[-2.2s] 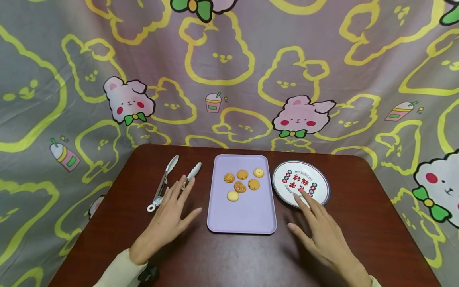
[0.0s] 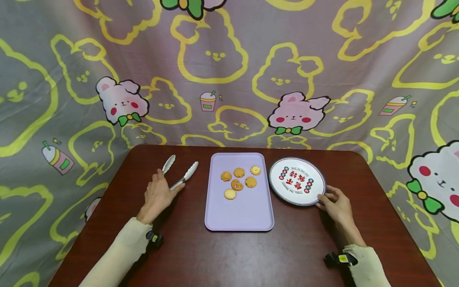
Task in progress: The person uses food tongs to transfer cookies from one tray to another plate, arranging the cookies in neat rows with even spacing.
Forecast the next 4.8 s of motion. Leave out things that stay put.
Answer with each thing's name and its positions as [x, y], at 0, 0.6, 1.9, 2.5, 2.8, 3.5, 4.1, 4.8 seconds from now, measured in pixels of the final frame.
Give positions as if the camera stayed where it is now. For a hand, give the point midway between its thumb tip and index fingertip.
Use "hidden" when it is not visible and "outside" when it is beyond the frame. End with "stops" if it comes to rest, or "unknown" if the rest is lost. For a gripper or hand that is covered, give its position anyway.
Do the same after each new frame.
metal tongs with white tips: [169, 182] [169, 182] [178, 178] [188, 180] [193, 182] [198, 183] [199, 184] [202, 182]
left hand: [170, 177] [171, 178] [181, 174] [193, 177] [198, 180] [204, 181] stops

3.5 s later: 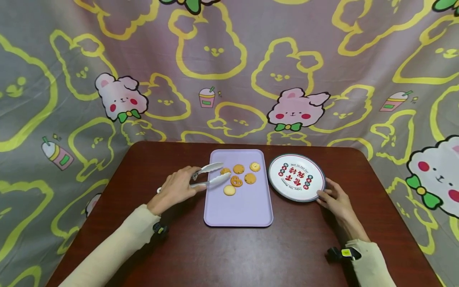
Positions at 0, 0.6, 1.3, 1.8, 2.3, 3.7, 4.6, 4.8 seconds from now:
metal tongs with white tips: [197, 179] [199, 180] [201, 179] [211, 173] [230, 169] [276, 168] [281, 169] [281, 169]
golden swirl cookie: [225, 171] [226, 172] [227, 169] [238, 165] [258, 164] [302, 167] [306, 168] [306, 167]
left hand: [203, 178] [205, 178] [207, 177] [217, 172] [236, 169] [282, 168] [287, 168] [287, 169]

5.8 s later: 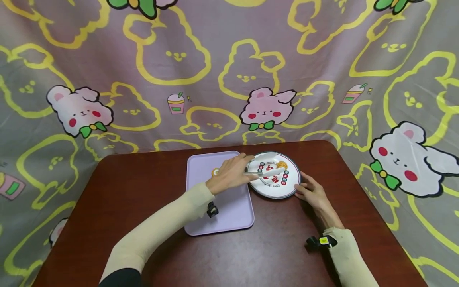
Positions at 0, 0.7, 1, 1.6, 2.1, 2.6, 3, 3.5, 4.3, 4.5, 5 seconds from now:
metal tongs with white tips: [249, 169] [223, 171] [210, 177] [196, 187] [190, 193] [190, 195] [189, 196] [189, 196] [190, 194] [191, 193] [196, 187]
golden pretzel-shaped cookie: [214, 186] [214, 186] [214, 186] [214, 186] [214, 186] [214, 186] [214, 186] [214, 184] [214, 182] [215, 181] [222, 177]
left hand: [256, 167] [229, 170] [217, 174] [202, 185] [195, 192] [195, 195] [195, 196] [195, 196] [195, 193] [197, 192] [203, 187]

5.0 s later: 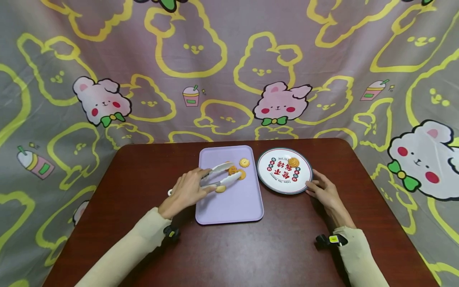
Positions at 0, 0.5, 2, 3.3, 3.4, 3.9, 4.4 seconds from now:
metal tongs with white tips: [208, 179] [216, 174] [254, 165] [261, 164] [261, 163] [260, 164] [253, 161]
golden pretzel-shaped cookie: [233, 171] [242, 165] [275, 163] [283, 162] stops
left hand: [214, 179] [223, 171] [258, 166] [266, 163] [266, 163] [265, 163] [258, 160]

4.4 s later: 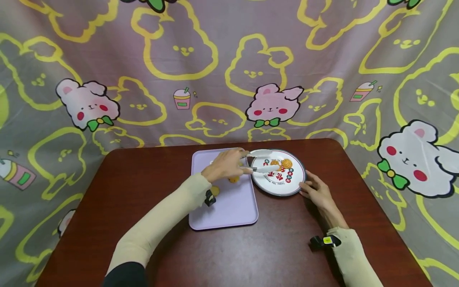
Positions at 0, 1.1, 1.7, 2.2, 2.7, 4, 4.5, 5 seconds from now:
metal tongs with white tips: [247, 163] [221, 169] [210, 177] [207, 180] [206, 182] [206, 183] [216, 177] [226, 173]
round golden cookie: [234, 179] [234, 179] [234, 179] [234, 179] [233, 176] [234, 174] [243, 169] [253, 167]
left hand: [251, 162] [226, 170] [216, 177] [214, 180] [213, 182] [212, 181] [222, 175] [232, 172]

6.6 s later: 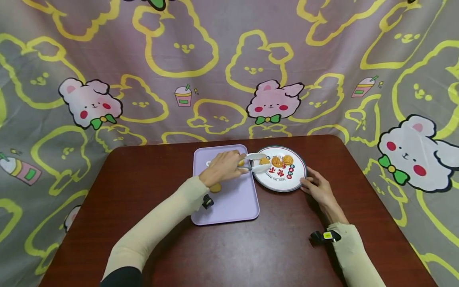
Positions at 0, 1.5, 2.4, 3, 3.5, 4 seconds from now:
metal tongs with white tips: [242, 163] [233, 160] [218, 165] [213, 169] stops
left hand: [246, 167] [239, 160] [223, 164] stops

